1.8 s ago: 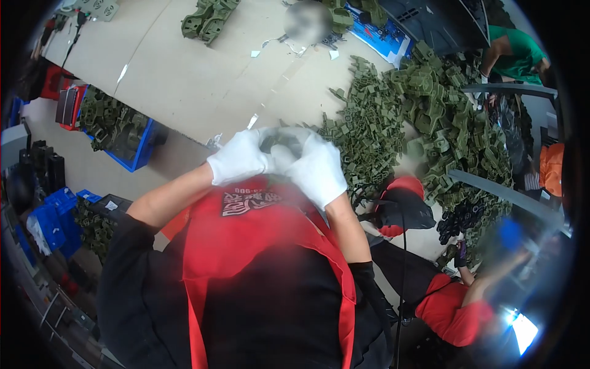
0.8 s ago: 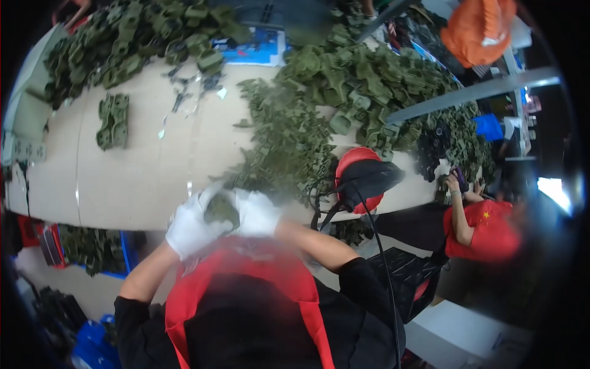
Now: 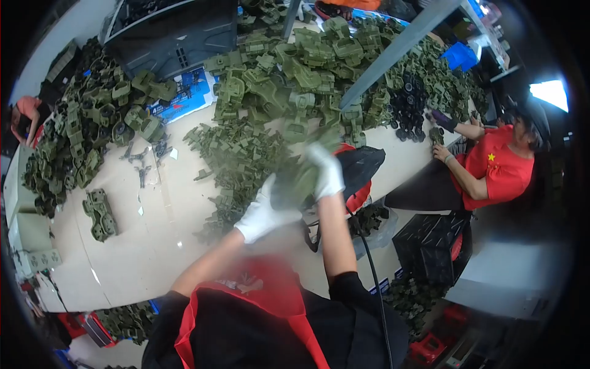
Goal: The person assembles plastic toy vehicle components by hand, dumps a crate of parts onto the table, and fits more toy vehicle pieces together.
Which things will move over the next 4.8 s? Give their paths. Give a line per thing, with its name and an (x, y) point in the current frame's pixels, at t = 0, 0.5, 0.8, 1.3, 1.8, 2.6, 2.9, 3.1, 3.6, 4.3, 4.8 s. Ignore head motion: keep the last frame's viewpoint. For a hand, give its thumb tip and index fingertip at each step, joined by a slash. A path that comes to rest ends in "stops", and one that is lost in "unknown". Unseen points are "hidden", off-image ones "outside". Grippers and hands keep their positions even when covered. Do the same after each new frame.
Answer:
green toy vehicle assembly: (294, 183) (321, 153) (336, 136) (357, 113) stops
green toy vehicle body: (106, 212) (106, 212) (102, 206) (139, 208) (178, 215) (183, 237) (162, 251) (162, 243) (167, 236) (177, 242) (184, 241)
green toy vehicle chassis plate: hidden hidden hidden hidden hidden (155, 247) (169, 221) (154, 214) stops
small green axle piece: hidden hidden hidden hidden hidden (195, 178) (195, 178) (195, 178) (186, 188) (163, 226) (160, 233)
left hand: (297, 214)/(273, 175) (135, 221)/(120, 221) (106, 211)/(92, 214) (118, 232)/(123, 216) (160, 240)/(158, 222) (183, 264)/(156, 231) (162, 274)/(154, 243) (129, 265)/(145, 232) (156, 236)/(143, 225) (163, 249)/(148, 233) (178, 254)/(159, 239)
right hand: (312, 149)/(308, 147) (379, 81)/(378, 88) (363, 113)/(365, 112) (174, 214)/(173, 206) (177, 250)/(170, 225) (184, 255)/(179, 227) (185, 232)/(186, 227) (179, 214)/(188, 193) (187, 189)/(187, 180) (166, 236)/(158, 215) (159, 240)/(168, 236)

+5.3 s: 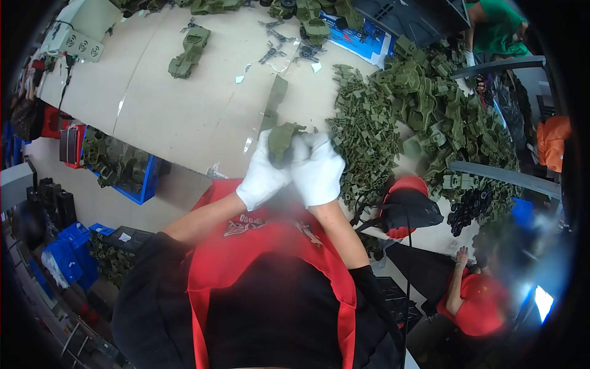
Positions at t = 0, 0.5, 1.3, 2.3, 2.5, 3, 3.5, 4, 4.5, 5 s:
green toy vehicle body: (283, 150) (269, 151) (259, 134) (256, 140) (251, 140) (224, 135) (215, 128) (255, 123) (265, 122) (291, 141)
green toy vehicle chassis plate: (275, 101) (275, 101) (275, 101) (275, 101) (275, 101) (275, 101) (261, 101) (260, 122) (269, 135) (302, 151)
left hand: (303, 163)/(286, 131) (272, 148)/(279, 132) (266, 136)/(266, 124) (269, 152)/(273, 146) (267, 154)/(272, 146) (229, 131)/(230, 116) (187, 124)/(219, 108) (232, 130)/(267, 99) (270, 125)/(278, 97) (278, 184)/(282, 171)
right hand: (296, 139)/(307, 142) (328, 119)/(327, 119) (296, 177)/(303, 162) (281, 171)/(288, 166) (279, 167)/(284, 163) (279, 106)/(285, 110) (268, 98)/(274, 89) (282, 126)/(278, 110) (302, 117)/(306, 93) (317, 161)/(328, 126)

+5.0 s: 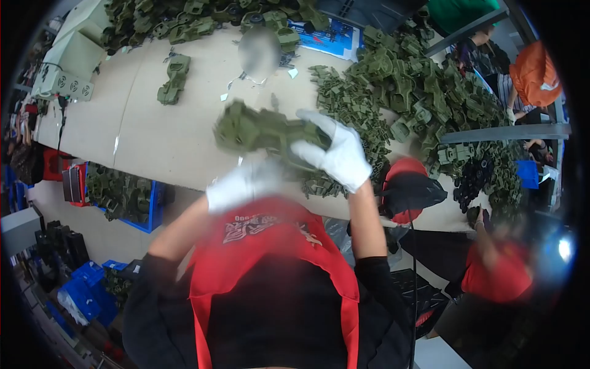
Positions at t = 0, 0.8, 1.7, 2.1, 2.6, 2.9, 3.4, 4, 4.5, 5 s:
green toy vehicle body: (272, 136) (288, 178) (268, 181) (291, 163) (264, 176) (276, 187) (277, 177) (318, 136) (441, 165) hidden
green toy vehicle chassis plate: (275, 134) (266, 170) (244, 176) (265, 157) (235, 172) (251, 183) (254, 174) (353, 121) (453, 161) hidden
left hand: (270, 182)/(272, 170) (290, 207)/(283, 169) (289, 174)/(289, 145) (266, 185)/(263, 143) (265, 190)/(263, 169) (274, 196)/(270, 172) (279, 191)/(279, 150) (309, 169)/(293, 128) (287, 150)/(277, 136) (263, 149)/(254, 142)
right hand: (298, 149)/(303, 116) (297, 191)/(292, 157) (282, 157)/(285, 134) (333, 145)/(333, 131) (261, 179)/(261, 158) (274, 191)/(269, 169) (276, 209)/(279, 156) (303, 135)/(308, 123) (452, 157)/(451, 154) (476, 90)/(475, 89)

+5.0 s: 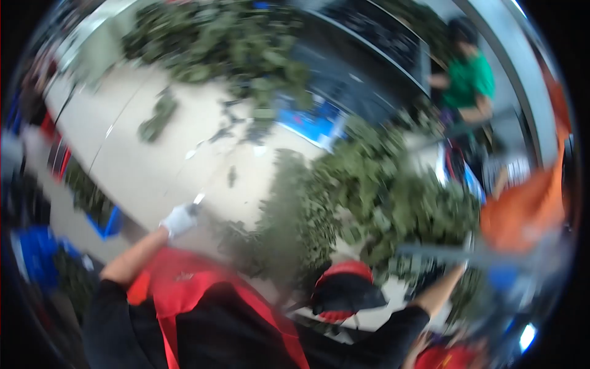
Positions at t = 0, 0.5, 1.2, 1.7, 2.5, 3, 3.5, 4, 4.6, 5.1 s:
green toy vehicle body: (159, 115) (158, 115) (189, 207) (148, 201) (139, 192) (156, 198) (165, 200) (163, 210) (154, 204) (158, 204)
green toy vehicle chassis plate: hidden hidden (178, 209) (187, 204) hidden hidden hidden hidden (169, 193) (169, 193)
small green axle piece: (231, 175) (231, 175) (231, 175) (231, 175) (200, 177) (143, 180) (146, 183) (163, 192) (149, 177) hidden
small green axle piece: hidden hidden hidden hidden hidden hidden hidden hidden (216, 218) (159, 231)
left hand: (203, 219)/(199, 208) (156, 124)/(146, 114) (162, 211)/(165, 178) (129, 217)/(144, 183) (105, 189)/(125, 165) (136, 206)/(139, 178) (150, 211)/(146, 186) (143, 211)/(149, 188) (138, 202)/(151, 199) (144, 214)/(149, 199)
right hand: (454, 199)/(453, 197) (379, 232)/(383, 228) (173, 228)/(188, 198) (183, 223)/(186, 212) (192, 181)/(197, 166) (136, 186)/(145, 182) (141, 190)/(147, 186) (164, 200)/(175, 189) (211, 223)/(223, 222) (155, 237)/(160, 231)

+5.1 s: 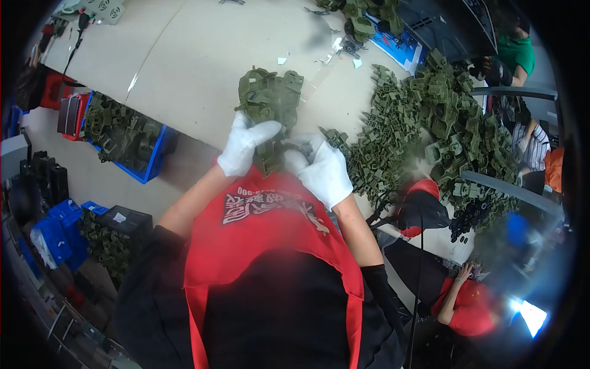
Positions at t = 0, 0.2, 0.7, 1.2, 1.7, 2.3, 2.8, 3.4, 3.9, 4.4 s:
green toy vehicle body: (262, 115) (259, 117) (255, 116) (245, 111) (241, 104) (263, 103) (258, 100) (309, 158) stops
green toy vehicle chassis plate: (289, 97) (289, 97) (289, 97) (289, 97) (297, 101) (268, 100) (260, 98) (311, 157) stops
small green axle piece: (297, 146) (291, 149) (285, 142) hidden hidden hidden hidden hidden hidden hidden
left hand: (275, 124)/(270, 107) (274, 132)/(275, 121) (272, 138)/(275, 125) (249, 109)/(254, 97) (216, 104)/(243, 87) (273, 106)/(280, 91) (270, 112)/(279, 86) (298, 192)/(299, 142) (306, 189)/(295, 140) (304, 181)/(291, 137)
right hand: (292, 153)/(296, 146) (291, 153)/(298, 152) (282, 151)/(290, 150) (292, 109)/(297, 112) (304, 90)/(306, 75) (279, 95)/(281, 73) (291, 123)/(300, 101) (314, 185)/(314, 134) (312, 184)/(312, 132) (312, 177)/(311, 125)

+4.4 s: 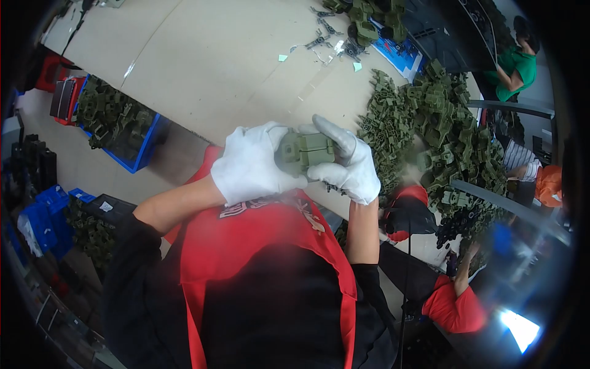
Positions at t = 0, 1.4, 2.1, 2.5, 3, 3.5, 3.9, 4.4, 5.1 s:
green toy vehicle body: (304, 154) (290, 158) (275, 168) (282, 157) (397, 171) (438, 234) (464, 236) hidden hidden
green toy vehicle chassis plate: (307, 152) (290, 158) (275, 167) (281, 157) (397, 171) (438, 234) (465, 237) hidden hidden
red plastic stool: (201, 173) (201, 173) (201, 173) (201, 173) (201, 173) (201, 173) (201, 173) (201, 173) (193, 249)
left hand: (301, 179)/(290, 135) (271, 151)/(269, 127) (272, 175)/(269, 141) (282, 180)/(289, 130) (379, 197)/(396, 144) (423, 260)/(426, 240) (419, 210)/(418, 185) (330, 177)/(310, 163) (210, 228)/(208, 228)
right hand: (310, 176)/(313, 124) (315, 147)/(323, 130) (273, 164)/(273, 147) (281, 192)/(294, 142) (382, 183)/(389, 161) (435, 233)/(445, 222) (472, 248)/(472, 239) (488, 219)/(487, 209) (351, 161)/(352, 149)

